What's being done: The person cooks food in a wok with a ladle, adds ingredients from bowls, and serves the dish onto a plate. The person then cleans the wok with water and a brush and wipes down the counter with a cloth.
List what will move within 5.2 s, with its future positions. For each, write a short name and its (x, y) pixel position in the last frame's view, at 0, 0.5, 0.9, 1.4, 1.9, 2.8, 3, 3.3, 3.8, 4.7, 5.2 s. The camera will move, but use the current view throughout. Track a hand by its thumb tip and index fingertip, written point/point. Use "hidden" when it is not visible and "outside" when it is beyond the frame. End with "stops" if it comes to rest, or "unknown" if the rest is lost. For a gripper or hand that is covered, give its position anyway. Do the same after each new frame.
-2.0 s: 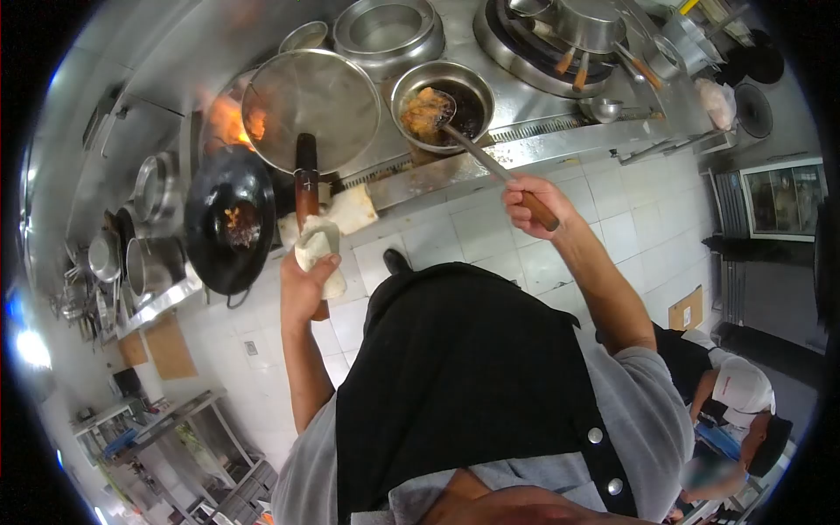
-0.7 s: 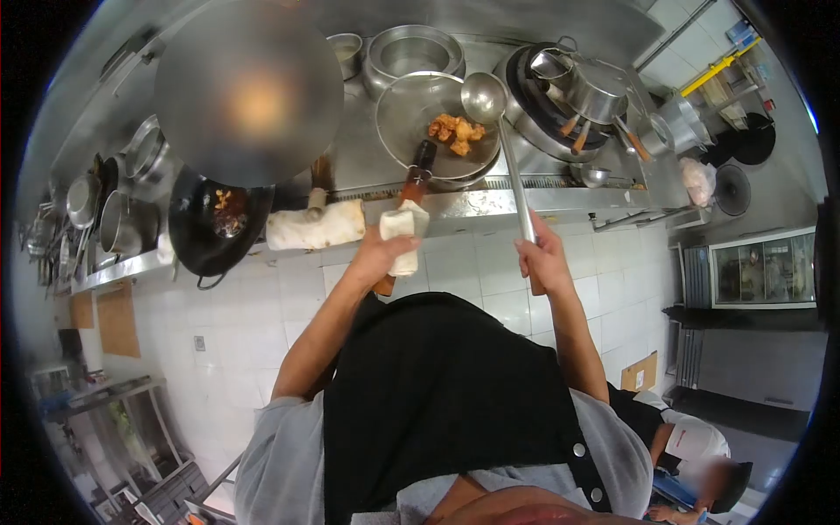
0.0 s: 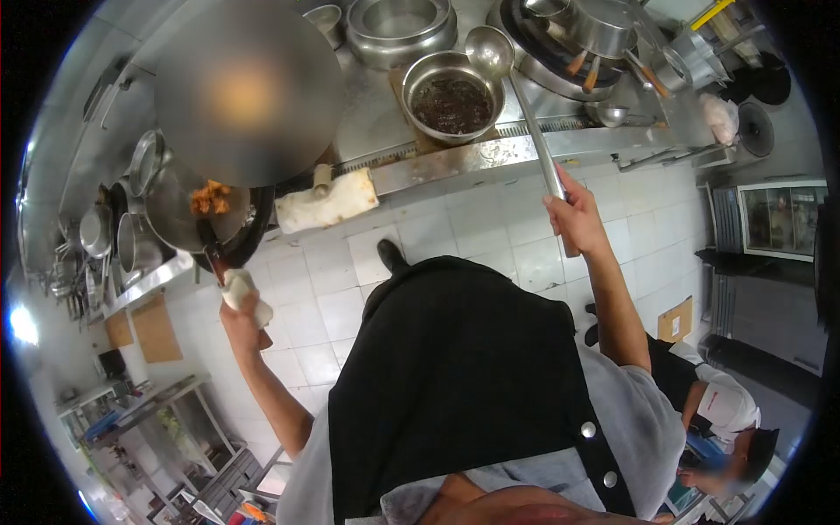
black wok: (252, 226) (252, 226) (252, 226) (252, 226) (252, 226) (252, 226) (252, 226) (252, 226) (252, 226) (174, 234) (192, 139)
long steel ladle with wooden grip: (528, 125) (493, 131) (464, 131) (492, 138) (530, 111) (509, 137) (505, 138) (495, 145) (472, 140) (213, 223) (258, 104)
mesh strainer with wooden handle: (198, 214) (168, 194) (256, 171) (332, 83) (420, 87) (423, 84) (425, 74) (438, 89) (441, 85) (453, 80) (453, 80)
small white cloth: (244, 295) (234, 263) (297, 261) (339, 209) (411, 196) (417, 195) (411, 186) (426, 197) (432, 194) (223, 278) (195, 208)
fried meat pieces: (210, 198) (235, 206) (235, 206) (235, 206) (235, 206) (235, 206) (235, 206) (235, 206) (235, 206) (221, 198) (212, 142)
left hand: (252, 292)/(247, 283) (251, 265)/(234, 262) (310, 262)/(297, 249) (353, 226)/(340, 204) (425, 204)/(419, 188) (430, 204)/(423, 187) (423, 195)/(418, 179) (437, 206)/(436, 189) (445, 203)/(442, 187) (219, 268)/(227, 268) (197, 199)/(199, 199)
right hand: (547, 202)/(551, 166) (507, 173)/(509, 169) (478, 140)/(486, 143) (528, 180)/(528, 181) (553, 198)/(559, 149) (512, 206)/(514, 174) (512, 208)/(519, 172) (499, 215)/(507, 180) (489, 217)/(487, 199) (244, 261)/(227, 228) (264, 175)/(274, 148)

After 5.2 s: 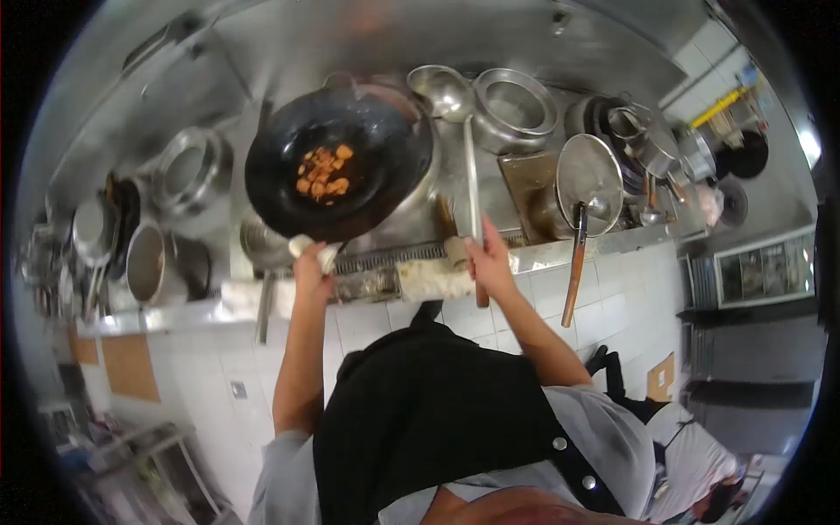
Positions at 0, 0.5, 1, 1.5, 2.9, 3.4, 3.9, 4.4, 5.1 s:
black wok: (339, 163) (347, 147) (348, 146) stops
long steel ladle with wooden grip: (470, 164) (523, 105) (515, 175) (479, 249) (575, 516) (582, 509) stops
small white cloth: (312, 252) (321, 222) (313, 210) (332, 273) (604, 468) (613, 472) stops
fried meat pieces: (323, 173) (342, 150) (349, 145) stops
left hand: (320, 241)/(318, 242) (329, 213)/(326, 214) (318, 199)/(319, 205) (341, 279)/(342, 275) (600, 477)/(602, 470) (609, 470)/(615, 466) stops
right hand: (466, 244)/(474, 217) (523, 108)/(522, 108) (498, 218)/(515, 198) (472, 298)/(486, 278) (553, 520)/(565, 524) (559, 513)/(568, 517) (562, 512)/(569, 515) (568, 515)/(574, 516) (571, 515)/(570, 515)

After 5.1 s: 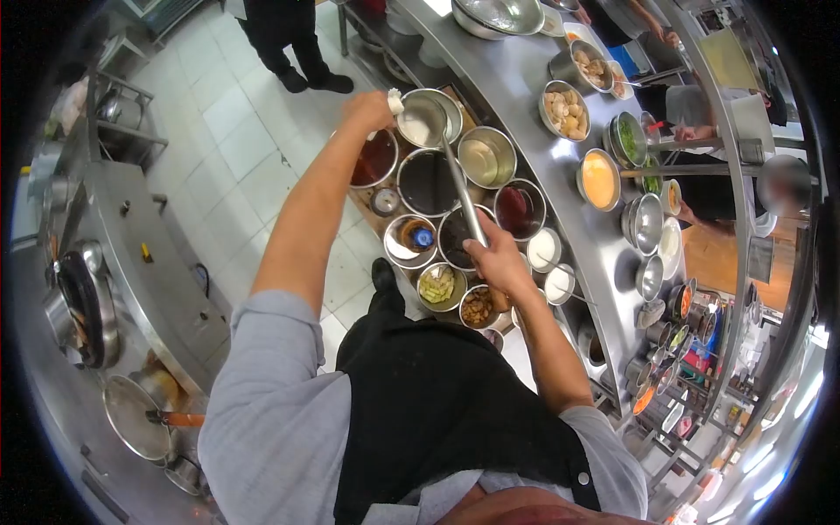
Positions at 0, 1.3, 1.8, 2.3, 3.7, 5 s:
black wok: (250, 507) (250, 507) (250, 507) (250, 507) (271, 518) (256, 520)
long steel ladle with wooden grip: (458, 184) (487, 339) outside outside outside outside
small white cloth: (395, 102) (364, 458) (376, 491) outside outside outside
fried meat pieces: (252, 512) (252, 512) (252, 512) (252, 512) outside outside
left hand: (391, 124)/(384, 106) (377, 444)/(379, 448) (377, 489)/(373, 488) outside outside outside
right hand: (467, 246)/(475, 218) (507, 354)/(507, 348) outside outside outside outside

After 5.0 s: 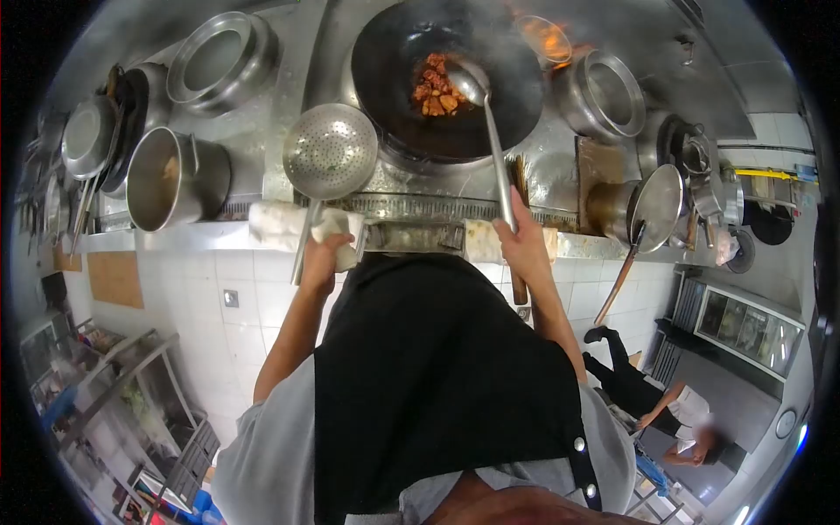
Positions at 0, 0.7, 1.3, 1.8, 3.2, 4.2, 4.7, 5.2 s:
long steel ladle with wooden grip: (497, 164) (504, 179) (503, 137) (463, 136) (489, 133) (521, 161) (484, 144) (480, 159)
small white cloth: (339, 234) (315, 234) (558, 262) (361, 211) (356, 206) (387, 168) (387, 174) (387, 163)
fried meat pieces: (437, 85) (431, 88) (431, 88) (437, 85) (444, 88) (444, 88) (459, 79) (450, 75)
left hand: (345, 237)/(343, 225) (308, 249)/(301, 241) (565, 326)/(579, 255) (376, 214)/(369, 203) (367, 204)/(368, 196) (384, 143)/(395, 156) (394, 168)/(394, 162) (395, 160)/(397, 152)
right hand: (497, 223)/(515, 188) (493, 241)/(499, 208) (505, 228)/(516, 200) (467, 194)/(481, 160) (497, 183)/(506, 149) (510, 219)/(530, 188) (491, 214)/(507, 177) (491, 224)/(502, 186)

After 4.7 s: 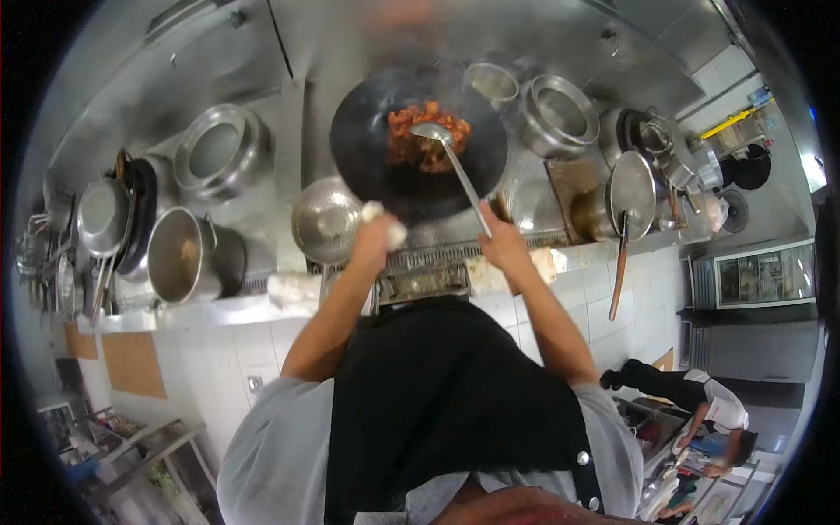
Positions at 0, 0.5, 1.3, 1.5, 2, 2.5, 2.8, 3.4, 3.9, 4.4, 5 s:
black wok: (419, 142) (420, 140) (428, 155) (414, 225) (446, 199) (486, 292) (487, 304) (500, 355) (466, 424) (419, 465) (434, 487)
long steel ladle with wooden grip: (461, 181) (459, 193) (497, 224) (545, 255) (580, 357) (590, 423) (569, 442) (504, 497) (473, 516) outside outside
small white cloth: (386, 226) (385, 217) (404, 216) (384, 333) (424, 310) (445, 394) (416, 411) (413, 412) (383, 458) (354, 490) (340, 513)
fried meat pieces: (427, 131) (419, 129) (431, 168) (454, 166) (482, 256) (507, 381) (518, 347) (495, 403) (466, 470) (411, 518) outside
left hand: (391, 219)/(390, 215) (391, 213)/(390, 207) (410, 208)/(407, 204) (397, 316)/(390, 307) (430, 303)/(426, 297) (456, 388)/(447, 384) (429, 408)/(427, 397) (423, 417)/(427, 406) (389, 462)/(394, 454) (363, 494)/(363, 487) (348, 519)/(357, 509)
right hand: (481, 239)/(487, 204) (483, 246)/(483, 210) (490, 298)/(499, 269) (524, 334)/(540, 305) (557, 418)/(570, 386) (564, 469)/(577, 440) (533, 491)/(551, 464) (464, 522)/(493, 505) outside/(465, 521) outside outside

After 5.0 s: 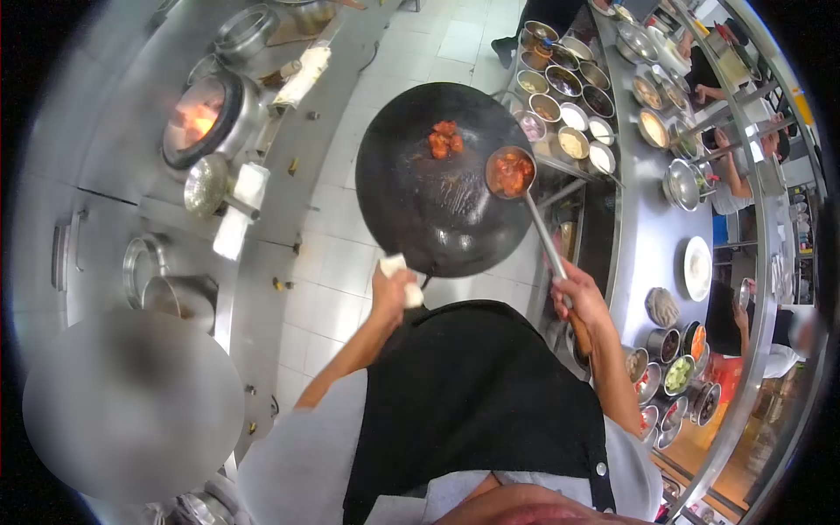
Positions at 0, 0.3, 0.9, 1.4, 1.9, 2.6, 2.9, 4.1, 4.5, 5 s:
black wok: (445, 180) (437, 185) (483, 200) (627, 213) (633, 203) (657, 199) (669, 210) (380, 114) (200, 116) (183, 109)
long steel ladle with wooden grip: (542, 234) (453, 231) (540, 263) (690, 311) (692, 304) (693, 308) (693, 311) (429, 82) (265, 42) (214, 29)
small white cloth: (402, 278) (383, 240) (406, 238) (542, 225) (568, 227) (598, 202) (615, 202) (312, 198) (193, 186) (190, 145)
fried meat pieces: (509, 172) (428, 178) (535, 193) (715, 258) (701, 273) (692, 267) (692, 267) (692, 267) (692, 267) hidden
left hand: (411, 272)/(405, 256) (390, 234)/(390, 230) (417, 236)/(413, 233) (552, 223)/(548, 224) (577, 226)/(571, 224) (604, 202)/(602, 202) (621, 204)/(618, 204) (317, 191)/(321, 193) (194, 174)/(193, 179) (190, 138)/(189, 142)
right hand: (556, 280)/(548, 259) (471, 259)/(462, 251) (543, 310)/(539, 292) (676, 333)/(677, 320) (677, 312)/(683, 308) (673, 319)/(685, 321) (673, 324)/(685, 324) (474, 148)/(475, 157) (291, 91)/(293, 82) (236, 28)/(234, 27)

